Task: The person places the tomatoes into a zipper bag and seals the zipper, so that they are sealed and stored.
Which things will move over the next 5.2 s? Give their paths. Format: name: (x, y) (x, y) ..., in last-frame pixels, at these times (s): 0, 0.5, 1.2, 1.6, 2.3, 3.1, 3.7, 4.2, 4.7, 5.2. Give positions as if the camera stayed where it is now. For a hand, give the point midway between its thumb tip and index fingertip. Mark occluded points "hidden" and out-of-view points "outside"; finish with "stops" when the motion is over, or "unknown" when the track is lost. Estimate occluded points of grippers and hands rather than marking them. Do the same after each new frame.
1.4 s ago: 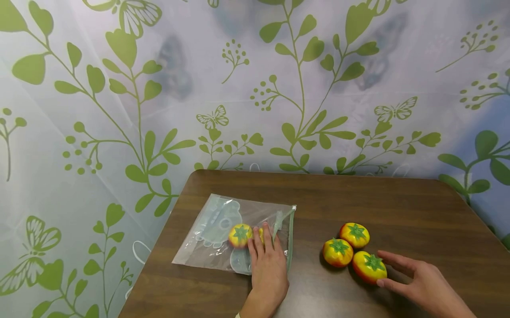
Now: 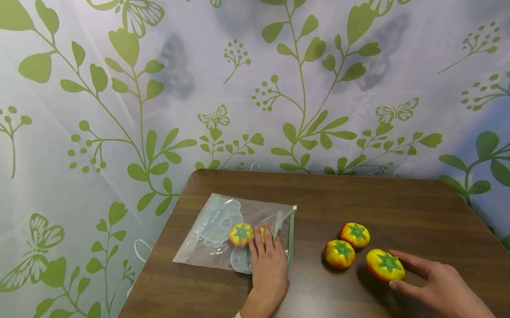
yellow-red tomato: (385, 266) (377, 257) (343, 238) (326, 234) (306, 232) (291, 234) (288, 232) (285, 235) (277, 236) (272, 236)
right hand: (394, 267) (385, 257) (350, 242) (332, 236) (312, 233) (296, 236) (292, 234) (288, 237) (285, 244) (282, 244)

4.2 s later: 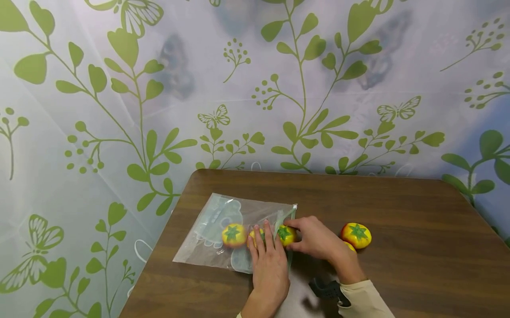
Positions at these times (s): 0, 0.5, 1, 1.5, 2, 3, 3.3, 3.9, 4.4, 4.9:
yellow-red tomato: (285, 235) (278, 237) (273, 237) (264, 235) stops
right hand: (288, 237) (285, 244) (283, 244) (281, 244) (291, 236) (354, 235) (368, 237) (381, 241) (372, 237) (366, 236)

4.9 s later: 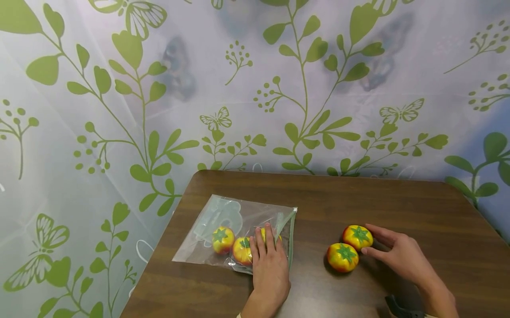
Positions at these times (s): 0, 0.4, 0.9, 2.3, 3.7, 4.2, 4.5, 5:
yellow-red tomato: (358, 238) (358, 237) (369, 237) (338, 228) (291, 231) (288, 233) (286, 232) (279, 233)
right hand: (368, 239) (368, 237) (380, 237) (345, 229) (297, 230) (293, 232) (289, 234) (286, 236)

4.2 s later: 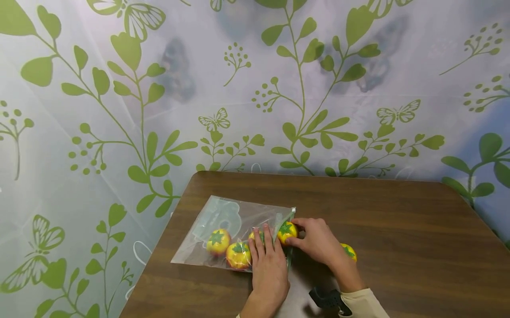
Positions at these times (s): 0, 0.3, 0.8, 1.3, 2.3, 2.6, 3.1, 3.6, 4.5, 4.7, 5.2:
yellow-red tomato: (287, 233) (284, 233) (277, 234) (284, 245) (268, 251) stops
right hand: (291, 233) (288, 234) (284, 237) (285, 241) (292, 239) (308, 238) (331, 241) (350, 247) (357, 261) (354, 263) (353, 260)

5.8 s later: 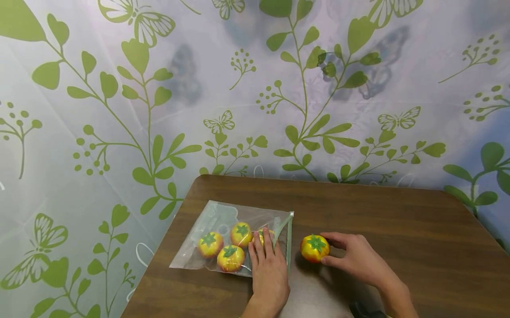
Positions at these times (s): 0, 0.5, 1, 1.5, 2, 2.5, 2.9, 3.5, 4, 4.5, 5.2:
clear zipper bag: (235, 240) (235, 240) (235, 240) (234, 239) (235, 238) (235, 239) (241, 240) (241, 240) (241, 240) (243, 240) (264, 262)
yellow-red tomato: (210, 245) (210, 245) (210, 245) (210, 245) (210, 245) (210, 245) (210, 245) hidden hidden hidden (235, 288)
yellow-red tomato: (231, 258) (231, 258) (231, 258) (231, 258) (231, 258) (231, 258) (231, 258) (231, 258) (231, 258) (231, 258) (265, 279)
yellow-red tomato: (241, 234) (241, 234) (241, 234) (241, 234) (241, 234) (241, 234) (241, 234) hidden hidden hidden (237, 254)
yellow-red tomato: (315, 248) (294, 248) (286, 248) (275, 242) (266, 236) (268, 239) (268, 239) (268, 239) (268, 239) (268, 239) (285, 243)
left hand: (282, 261) (283, 260) (282, 258) (281, 258) (281, 254) (290, 251) (290, 241) (279, 204) (287, 205) (284, 215) (276, 208)
right hand: (322, 249) (301, 248) (292, 250) (282, 245) (278, 244) (301, 243) (313, 260) (296, 294) (275, 298) (272, 288) (317, 273)

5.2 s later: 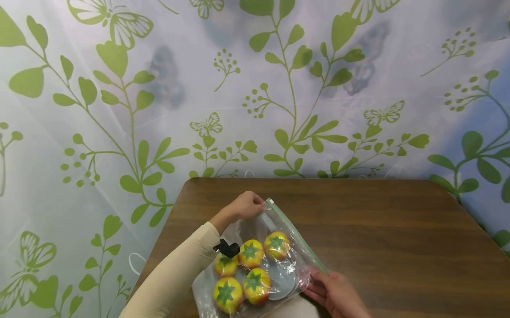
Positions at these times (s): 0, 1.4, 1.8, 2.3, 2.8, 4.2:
clear zipper bag: (257, 267) (278, 257) stops
yellow-red tomato: (228, 294) (276, 288) stops
yellow-red tomato: (257, 285) (294, 266) stops
yellow-red tomato: (226, 263) (253, 263) stops
yellow-red tomato: (251, 254) (271, 247) stops
yellow-red tomato: (277, 246) (297, 237) stops
left hand: (268, 209) (265, 194) (268, 194) (269, 195) (264, 193) (257, 194)
right hand: (310, 272) (296, 197) (267, 189) (269, 193) (287, 204) (339, 215)

